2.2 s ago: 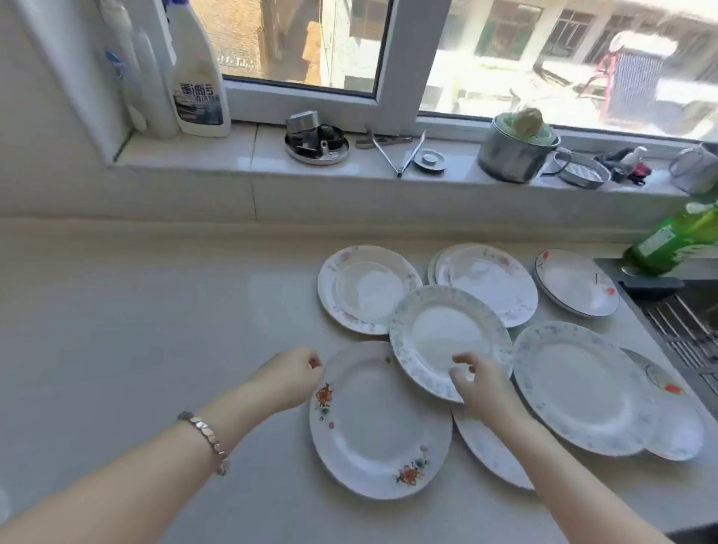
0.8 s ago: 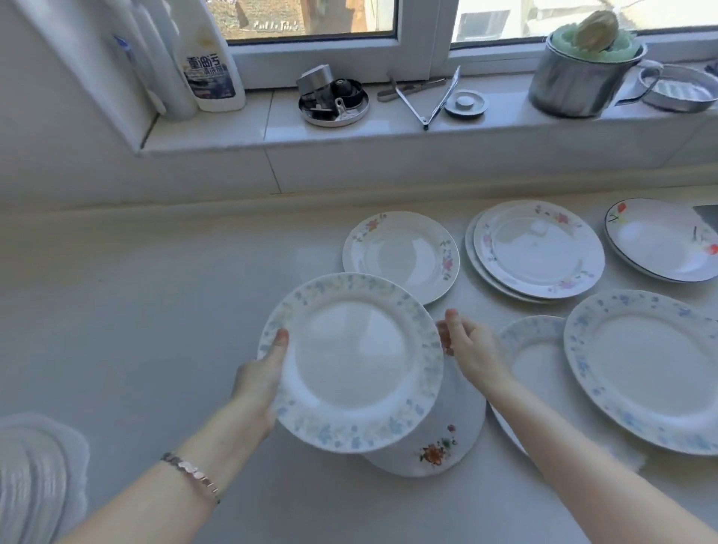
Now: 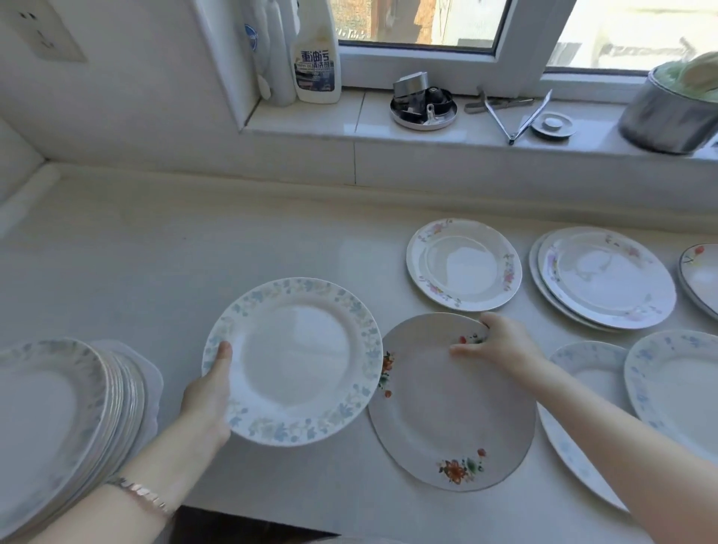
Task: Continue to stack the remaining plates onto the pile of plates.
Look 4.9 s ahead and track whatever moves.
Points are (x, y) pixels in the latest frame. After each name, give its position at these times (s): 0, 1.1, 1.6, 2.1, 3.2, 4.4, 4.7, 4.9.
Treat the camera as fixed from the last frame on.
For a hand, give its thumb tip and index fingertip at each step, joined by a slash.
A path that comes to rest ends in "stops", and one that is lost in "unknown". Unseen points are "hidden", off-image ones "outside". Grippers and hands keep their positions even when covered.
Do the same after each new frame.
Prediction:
plate with blue-green leafy rim: (293, 361) (10, 436) (13, 442) (20, 438) outside hidden hidden hidden
plate with red-orange flowers: (452, 402) (36, 341) (45, 346) (71, 351) (28, 406) (12, 416) stops
left hand: (228, 338)/(238, 361) outside outside outside outside (226, 289)/(241, 290) (248, 294)/(258, 294) (248, 302)/(261, 301)
right hand: (449, 348)/(472, 344) (163, 294)/(159, 315) (136, 303)/(143, 315) (157, 308)/(142, 327) (93, 359)/(95, 361) (424, 291)/(420, 305) (441, 294)/(434, 298) (428, 297)/(437, 296)

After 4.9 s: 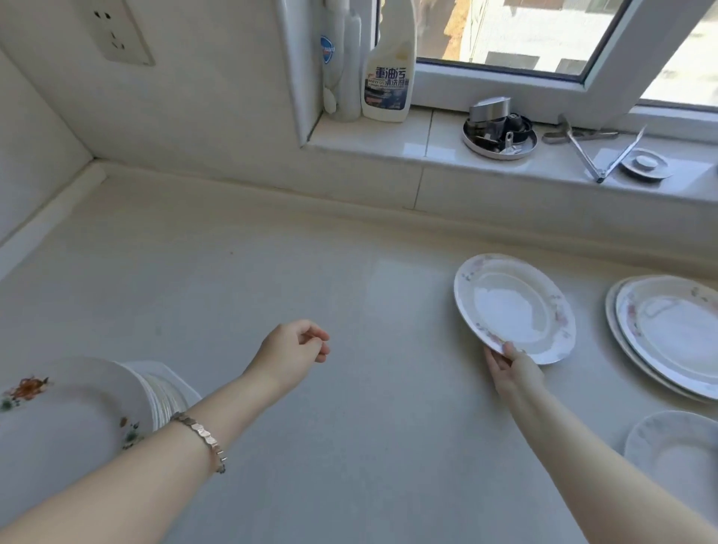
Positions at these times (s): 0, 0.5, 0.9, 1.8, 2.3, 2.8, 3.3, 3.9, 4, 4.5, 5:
plate with pink flowers: (514, 308) (254, 349) (56, 454) (2, 497) outside outside stops
plate with blue flower rim: outside outside outside outside outside outside outside outside outside outside (712, 433)
plate with blue flower rim: (684, 466) (684, 466) (684, 466) (684, 466) (684, 466) (684, 466) (684, 466) (684, 466) (684, 466) (684, 466) outside
left hand: (311, 340)/(327, 343) (157, 317)/(168, 350) outside outside outside (88, 346)/(109, 333) (466, 346)/(472, 352) (628, 378)/(647, 389) (630, 383)/(647, 393) outside (579, 341)/(577, 381)
right hand: (497, 344)/(503, 341) (321, 382)/(313, 370) (157, 415)/(167, 388) (109, 411)/(150, 368) (91, 403)/(125, 394) (197, 378)/(207, 375) (544, 385)/(537, 384) outside outside outside (705, 444)/outside

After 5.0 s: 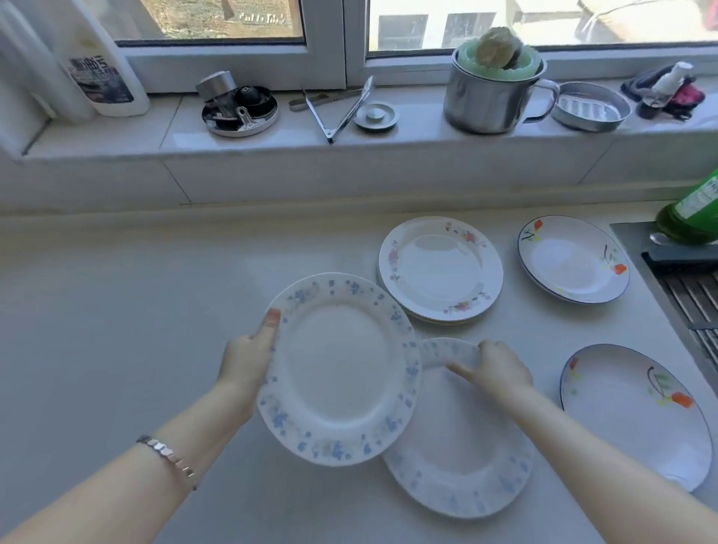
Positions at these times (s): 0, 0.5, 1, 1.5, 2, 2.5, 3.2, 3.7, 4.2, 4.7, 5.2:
plate with blue flower rim: (339, 368) (170, 401) outside outside outside outside outside outside hidden hidden hidden
plate with blue flower rim: (458, 428) (392, 434) outside outside outside outside outside outside outside outside outside
left hand: (277, 307)/(283, 345) (108, 350)/(145, 361) outside outside outside outside outside outside outside outside (284, 322)/(291, 327)
right hand: (447, 362)/(479, 359) (384, 364)/(419, 354) outside/(27, 369) outside outside outside outside outside outside (113, 396)/(119, 398) (412, 330)/(413, 329)

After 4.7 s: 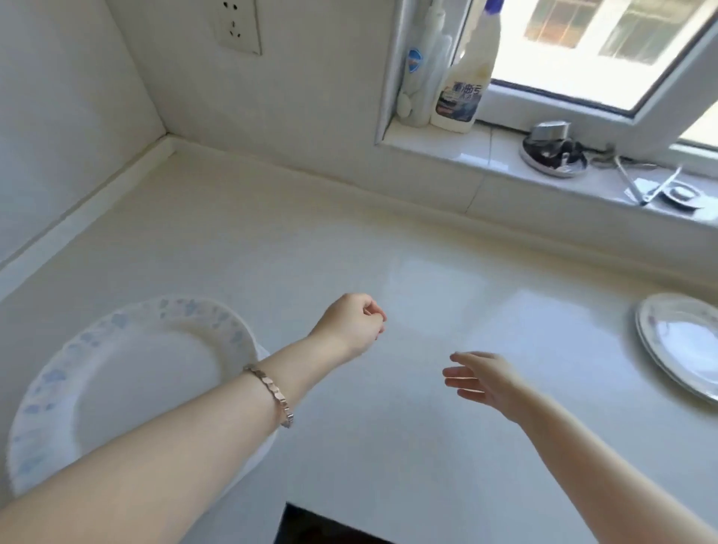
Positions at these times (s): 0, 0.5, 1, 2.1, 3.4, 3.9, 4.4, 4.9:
small stack of pink-flowered plates: (687, 344) (687, 344) (673, 351) (455, 313) (147, 403) (136, 404) (141, 402) (141, 399)
left hand: (373, 315)/(386, 322) (603, 348)/(616, 355) (621, 344)/(633, 349) (382, 276)/(370, 286) (37, 389)/(16, 398) outside/(70, 408) (4, 411)/(83, 405) outside/(68, 375)
right hand: (452, 358)/(448, 361) (698, 396)/(695, 396) outside (526, 283)/(535, 288) (212, 339)/(235, 306) (215, 334)/(198, 351) (244, 327)/(204, 345) (263, 361)/(229, 372)

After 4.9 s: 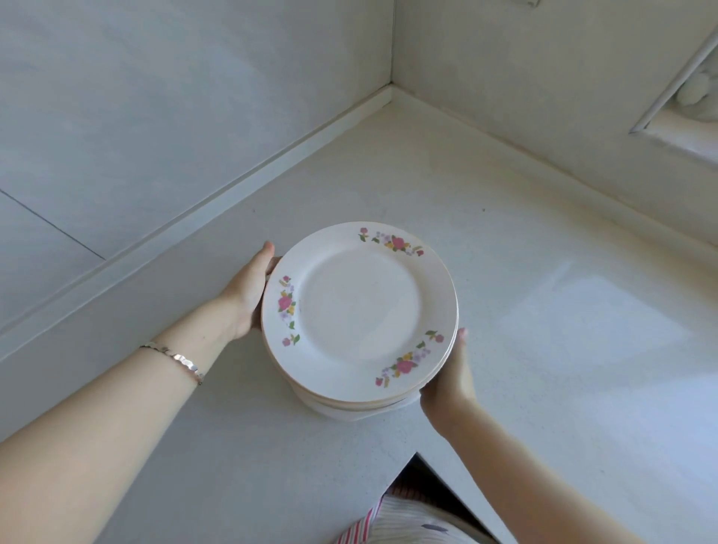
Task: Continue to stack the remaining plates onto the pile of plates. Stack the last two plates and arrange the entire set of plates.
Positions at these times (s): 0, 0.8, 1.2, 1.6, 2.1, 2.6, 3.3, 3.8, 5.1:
small stack of pink-flowered plates: (359, 312) (377, 309) stops
blue-rimmed dish with orange tulips: outside outside outside outside outside outside outside outside (359, 305)
blue-rimmed dish with orange tulips: outside outside outside outside outside outside outside outside (476, 223)
left hand: (274, 241)/(309, 269) (482, 238)/(461, 241) outside/(704, 419) outside outside outside outside outside (303, 298)/(282, 328)
right hand: (459, 325)/(417, 320) (483, 302)/(473, 310) outside outside outside outside outside outside (512, 263)/(508, 267)

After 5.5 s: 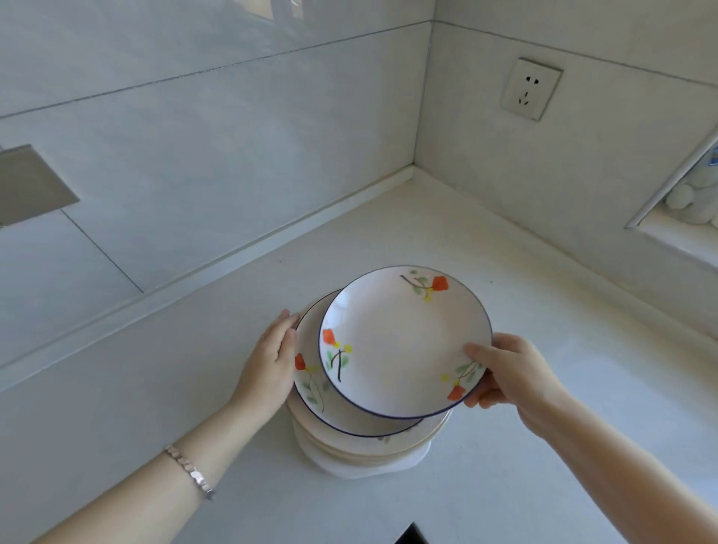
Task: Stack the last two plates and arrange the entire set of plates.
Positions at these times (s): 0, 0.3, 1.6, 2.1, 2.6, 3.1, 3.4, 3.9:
small stack of pink-flowered plates: (370, 446) (370, 446) (375, 436) (387, 394) (416, 293) (419, 233) (419, 234) (421, 209)
blue-rimmed dish with orange tulips: (320, 393) hidden hidden hidden (420, 288) (423, 229) (423, 230) (423, 204)
blue-rimmed dish with orange tulips: (405, 341) (380, 356) (383, 348) (395, 315) (423, 238) (428, 190) (430, 189) (430, 168)
tall pile of plates: (365, 455) (365, 455) (358, 452) (379, 400) (411, 293) (417, 237) (416, 237) (418, 219)
left hand: (288, 327)/(298, 310) (290, 327)/(305, 311) (278, 404)/(306, 414) (298, 354)/(322, 366) (347, 274)/(364, 289) (375, 242)/(384, 245) (379, 262)/(376, 260) (391, 250)/(389, 246)
right hand: (467, 351)/(457, 362) (449, 349)/(457, 383) (422, 452)/(416, 441) (431, 407)/(426, 400) (454, 313)/(452, 310) (456, 256)/(458, 257) (441, 266)/(433, 267) (449, 244)/(443, 246)

